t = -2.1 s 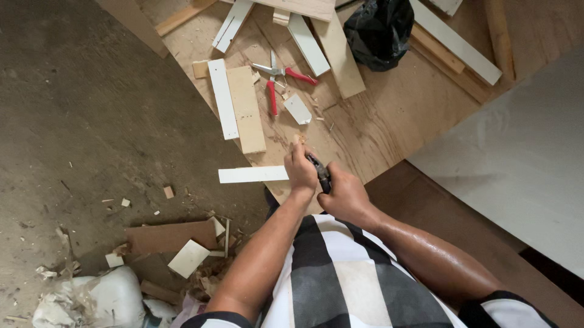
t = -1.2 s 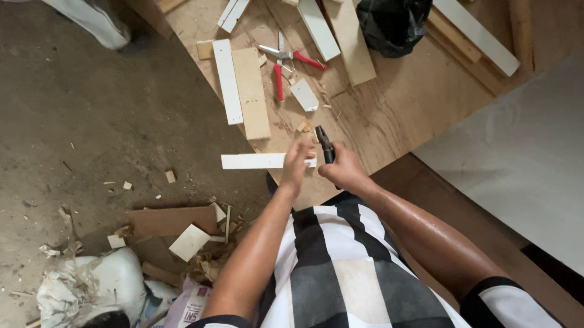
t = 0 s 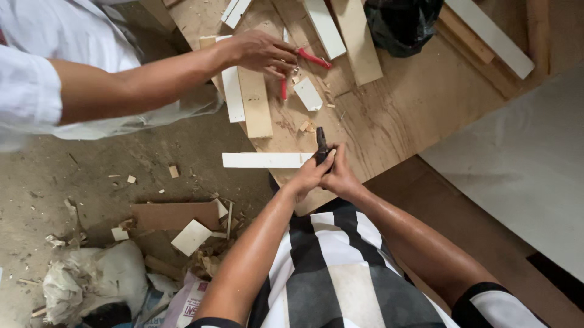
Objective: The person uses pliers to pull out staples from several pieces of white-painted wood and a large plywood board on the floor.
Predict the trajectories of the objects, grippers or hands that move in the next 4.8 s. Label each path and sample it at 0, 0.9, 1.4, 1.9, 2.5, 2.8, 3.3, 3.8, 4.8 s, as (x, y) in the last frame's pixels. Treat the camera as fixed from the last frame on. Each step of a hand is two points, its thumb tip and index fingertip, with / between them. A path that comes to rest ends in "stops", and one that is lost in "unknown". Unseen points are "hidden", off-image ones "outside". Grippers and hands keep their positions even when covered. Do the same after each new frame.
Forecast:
black pliers: (322, 149) (309, 159) (314, 160) (319, 150) (331, 150) (342, 158) (350, 157) stops
small bare wood block: hidden (318, 146) (328, 155) (319, 131) (335, 127) (330, 123) (333, 124) (330, 120) (323, 117)
long white wood strip: (268, 160) (268, 160) (268, 160) (268, 160) (268, 160) (268, 160) (268, 160) (268, 160) (268, 147)
left hand: (332, 153)/(335, 148) (303, 168)/(300, 159) (301, 163)/(304, 158) (315, 142)/(310, 136) (336, 134)/(327, 126) (330, 130)/(321, 123) (332, 132)/(327, 121) (329, 127)/(334, 116) (326, 128)/(333, 111)
right hand: (314, 176)/(328, 147) (321, 162)/(329, 135) (325, 167)/(327, 153) (328, 153)/(327, 152) (324, 155)/(334, 157) (333, 169)/(351, 171) (342, 170)/(361, 164) stops

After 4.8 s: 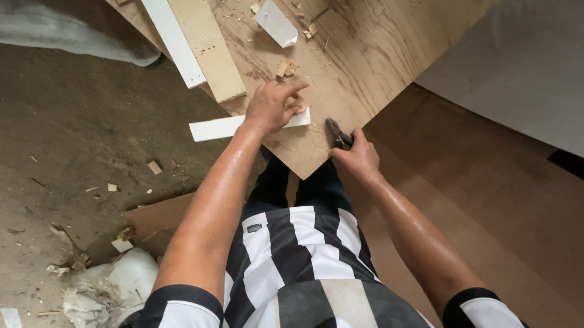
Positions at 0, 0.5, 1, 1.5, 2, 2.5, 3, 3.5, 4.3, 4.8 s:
black pliers: (339, 137) (339, 136) (342, 136) (343, 134) (333, 129) (329, 121) (312, 119) (319, 115) (318, 117) (351, 133)
small bare wood block: (294, 98) (304, 109) (304, 106) (302, 109) (302, 111) (302, 109) (299, 110) (303, 110) (302, 110) (301, 105)
long white wood strip: (246, 126) (247, 125) (245, 123) (243, 120) (246, 118) (236, 117) stops
left hand: (301, 111)/(304, 88) (312, 110)/(298, 105) (312, 110)/(300, 95) (304, 116)/(299, 100) (304, 119)/(298, 103) (302, 118)/(297, 101) (300, 120)/(295, 101) (303, 119)/(297, 102) (299, 121)/(296, 103) (301, 111)/(297, 105)
right hand: (332, 152)/(351, 141) (334, 151)/(351, 141) (339, 146)/(352, 138) (340, 145)/(353, 136) (329, 149)/(340, 130) (319, 136)/(336, 119) (313, 142)/(325, 126) (317, 139)/(329, 122) (321, 141)/(331, 122) (341, 150)/(345, 142)

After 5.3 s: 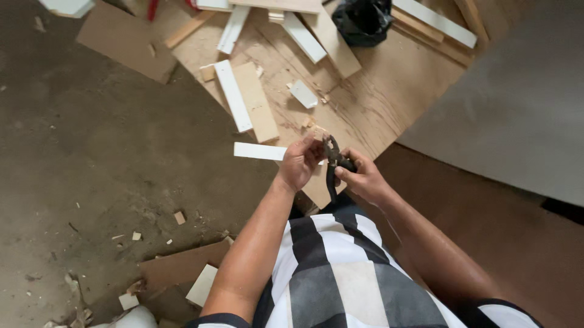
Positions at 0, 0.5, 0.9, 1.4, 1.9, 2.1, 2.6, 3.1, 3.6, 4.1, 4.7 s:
black pliers: (335, 162) (318, 163) (309, 157) (298, 157) (289, 169) (302, 168) (291, 173) (280, 177) (279, 168) (284, 177) (274, 163)
small bare wood block: (319, 136) (305, 147) (293, 145) (285, 155) (279, 162) (277, 164) (272, 163) (266, 162) (258, 160) hidden hidden
left hand: (308, 135)/(323, 139) (298, 145)/(311, 153) (284, 140)/(301, 150) (277, 131)/(288, 150) (270, 148)/(283, 162) (277, 157)/(277, 165) (263, 151)/(283, 166) (259, 158)/(277, 169) (265, 156)/(262, 153) (257, 155)/(260, 160) (245, 144)/(266, 153)
right hand: (335, 169)/(336, 164) (320, 166)/(319, 166) (304, 180)/(316, 161) (305, 171)/(303, 154) (303, 180)/(301, 170) (312, 180)/(313, 171) (294, 192)/(294, 182) (292, 193)/(290, 181) (280, 189)/(274, 181) (286, 196)/(279, 184) (278, 184)/(272, 165)

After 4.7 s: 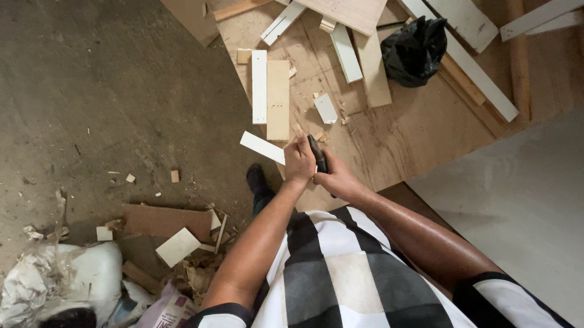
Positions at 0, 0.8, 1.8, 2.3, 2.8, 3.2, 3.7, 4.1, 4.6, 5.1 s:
black pliers: (318, 158) (318, 163) (325, 152) (320, 153) (315, 153) (316, 156) (318, 146) (322, 147) (300, 151) (285, 158)
small bare wood block: hidden hidden (315, 150) hidden hidden hidden (307, 141) (305, 142) (284, 146) (279, 143)
left hand: (302, 131)/(312, 148) (295, 135)/(306, 151) (306, 133)/(318, 149) (300, 130)/(316, 145) (293, 130)/(310, 145) (298, 136)/(309, 153) (286, 123)/(311, 142) (287, 124)/(307, 141) (264, 133)/(287, 141) (258, 145)/(276, 155)
right hand: (316, 177)/(315, 160) (320, 184)/(309, 168) (328, 165)/(321, 136) (325, 167)/(330, 157) (321, 167)/(325, 159) (326, 175)/(325, 173) (333, 156)/(329, 136) (324, 157)/(333, 137) (309, 162)/(310, 152) (301, 168)/(300, 159)

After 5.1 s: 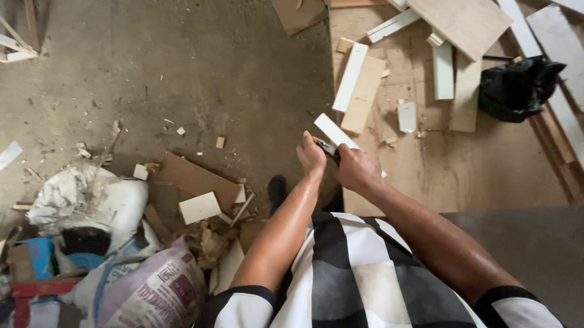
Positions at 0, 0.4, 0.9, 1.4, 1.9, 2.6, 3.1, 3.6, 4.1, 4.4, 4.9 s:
black pliers: (330, 151) (332, 148) (336, 156) (359, 160) (366, 168) (362, 171) (361, 162) (364, 156) (362, 155) (359, 157) (357, 161)
small bare wood block: (328, 136) (326, 133) (323, 128) (352, 140) hidden hidden hidden (346, 144) hidden hidden hidden
left hand: (306, 132)/(319, 147) (310, 128)/(321, 142) (307, 105)/(325, 122) (343, 114)/(357, 146) (358, 122)/(369, 151) (349, 129)/(357, 159) (334, 118)/(351, 146) (326, 127)/(350, 140) (343, 123)/(359, 142) (326, 120)/(351, 140) (333, 130)/(343, 145)
right hand: (343, 166)/(344, 157) (343, 165)/(348, 151) (333, 164)/(332, 162) (356, 164)/(348, 166) (352, 181)/(354, 180) (352, 186)/(354, 190) (357, 185)/(373, 162) (364, 176)/(374, 154) (360, 175)/(373, 160) (360, 177)/(371, 162) (361, 185)/(370, 167)

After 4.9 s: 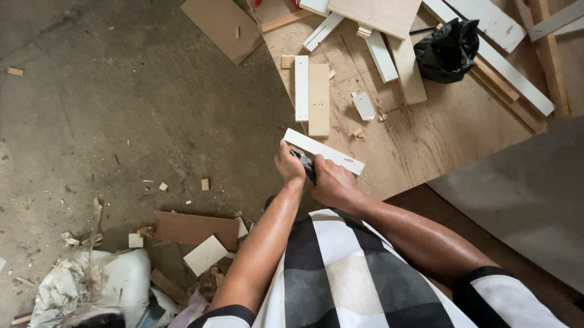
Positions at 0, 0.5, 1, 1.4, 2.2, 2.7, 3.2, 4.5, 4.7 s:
black pliers: (307, 165) (307, 161) (310, 157) (309, 156) (336, 152) (366, 142) (378, 151) (380, 130) (381, 127)
small bare wood block: hidden hidden hidden hidden hidden hidden (332, 142) (352, 110) (352, 110)
short white wood piece: (364, 106) (364, 106) (364, 106) (364, 106) (364, 106) (364, 106) (364, 106) (388, 109) (380, 113)
left hand: (282, 142)/(296, 152) (286, 146)/(297, 148) (272, 140)/(294, 138) (271, 138)/(303, 146) (286, 146)/(291, 165) (332, 139)/(333, 149) (333, 148)/(331, 147) (378, 132)/(373, 125) (373, 131)/(367, 130)
right hand: (318, 186)/(321, 166) (318, 178)/(324, 172) (324, 173)/(325, 140) (322, 169)/(323, 158) (338, 171)/(347, 165) (355, 149)/(366, 147) (378, 151)/(386, 150) (375, 141)/(389, 128) (367, 145)/(380, 131)

